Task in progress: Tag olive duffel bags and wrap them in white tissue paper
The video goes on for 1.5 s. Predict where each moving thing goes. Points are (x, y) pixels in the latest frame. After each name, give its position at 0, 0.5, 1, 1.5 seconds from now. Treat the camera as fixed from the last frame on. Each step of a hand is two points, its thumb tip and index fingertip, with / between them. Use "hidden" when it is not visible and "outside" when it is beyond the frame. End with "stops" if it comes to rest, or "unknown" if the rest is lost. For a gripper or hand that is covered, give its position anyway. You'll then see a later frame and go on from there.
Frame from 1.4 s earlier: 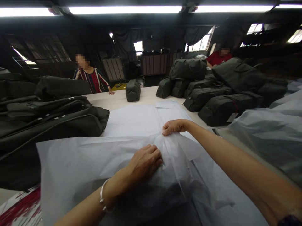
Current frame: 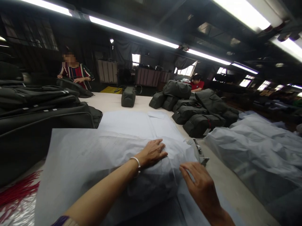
white tissue paper sheet: (118, 173) (122, 172) (122, 169) (134, 167)
left hand: (168, 154)/(164, 149) (167, 154)/(165, 147) (163, 149)/(167, 142) (162, 151)/(165, 143)
right hand: (182, 167)/(179, 167) (168, 184)/(169, 176) (171, 163)/(168, 158) (165, 149)/(161, 145)

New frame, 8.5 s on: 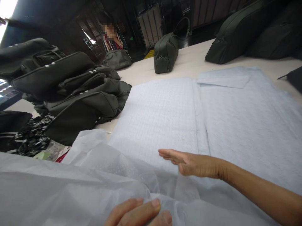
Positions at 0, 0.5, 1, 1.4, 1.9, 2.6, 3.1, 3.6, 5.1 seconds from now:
white tissue paper sheet: hidden (81, 216) hidden outside (13, 181) (48, 177) (69, 173) (59, 170) (86, 184)
right hand: (177, 183)/(159, 154) (184, 196)/(167, 146) outside/(82, 156) outside/(14, 167) outside (61, 145)/(71, 142) (82, 148)/(95, 140) (77, 146)/(92, 136) (92, 165)/(100, 171)

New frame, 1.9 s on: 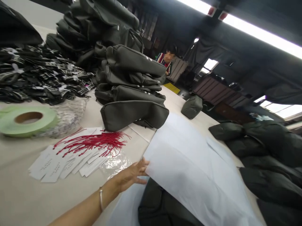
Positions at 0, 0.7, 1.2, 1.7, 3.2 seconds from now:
white tissue paper sheet: (196, 176) (172, 174) (163, 174) (164, 169) (169, 189)
left hand: (145, 159)/(151, 164) (143, 190)/(145, 203) (139, 188)/(142, 203) (153, 156)/(155, 153) (148, 164)/(148, 159)
right hand: (199, 225)/(197, 205) (181, 152)/(180, 151) (171, 156)/(170, 151) (173, 153)/(173, 147) (192, 178)/(196, 185)

